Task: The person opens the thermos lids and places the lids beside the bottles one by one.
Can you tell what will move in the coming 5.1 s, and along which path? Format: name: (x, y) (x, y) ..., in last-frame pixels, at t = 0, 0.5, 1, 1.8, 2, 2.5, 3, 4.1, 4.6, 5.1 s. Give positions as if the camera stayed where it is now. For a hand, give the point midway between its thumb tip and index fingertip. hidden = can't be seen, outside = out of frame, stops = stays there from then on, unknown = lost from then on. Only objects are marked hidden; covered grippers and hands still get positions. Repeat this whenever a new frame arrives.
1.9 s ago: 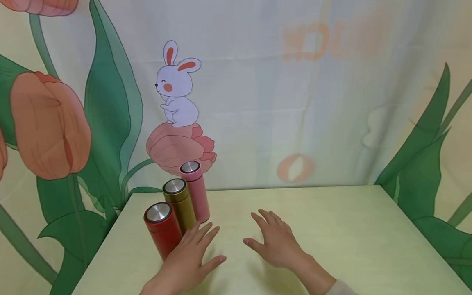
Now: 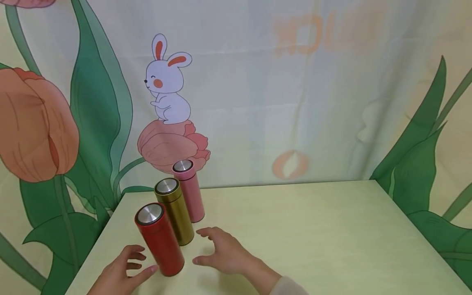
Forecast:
red thermos bottle: (162, 245) (162, 245) (163, 245) (163, 245) (165, 245) (175, 243) (189, 241) (217, 233) (225, 231) (235, 230)
red thermos lid with silver top: (150, 216) (150, 216) (151, 216) (152, 217) (154, 216) (166, 212) (183, 210) (214, 202) (223, 201) (234, 200)
left hand: (158, 245) (164, 233) (168, 229) (169, 227) (171, 226) (180, 225) (192, 222) (217, 217) (224, 217) (233, 215)
right hand: (195, 234) (186, 231) (178, 233) (177, 233) (178, 233) (185, 232) (195, 231) (218, 223) (226, 222) (235, 220)

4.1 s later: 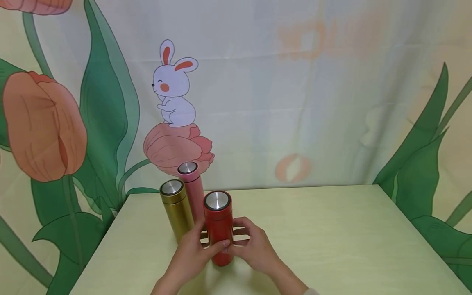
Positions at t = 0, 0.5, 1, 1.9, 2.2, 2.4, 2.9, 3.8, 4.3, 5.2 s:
red thermos bottle: (221, 234) (230, 232) (240, 231) (258, 227) stops
red thermos lid with silver top: (218, 203) (227, 203) (238, 201) (257, 199) (261, 199) stops
left hand: (221, 218) (227, 219) (236, 217) (252, 214) (256, 214) (255, 214) (255, 215) (256, 215) stops
right hand: (221, 225) (229, 223) (238, 222) (254, 219) stops

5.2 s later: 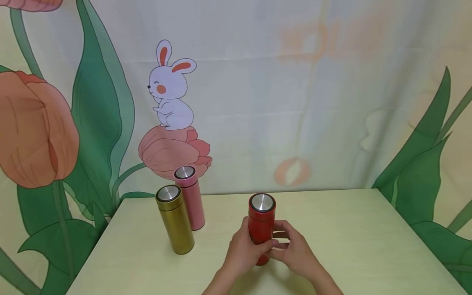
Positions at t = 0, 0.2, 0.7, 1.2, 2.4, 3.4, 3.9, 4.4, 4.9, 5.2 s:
right hand: (257, 226) (259, 225) (262, 215) (255, 204) (246, 203) (246, 200) (246, 200) (245, 199) (245, 196) (245, 205)

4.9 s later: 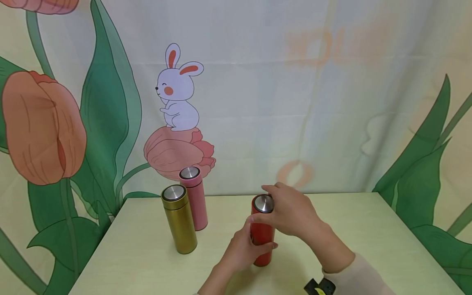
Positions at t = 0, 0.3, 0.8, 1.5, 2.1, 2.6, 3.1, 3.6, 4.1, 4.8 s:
right hand: (249, 197) (249, 205) (251, 206) (250, 204) (249, 202) (250, 203) (251, 205) (251, 204) (246, 200) (250, 206)

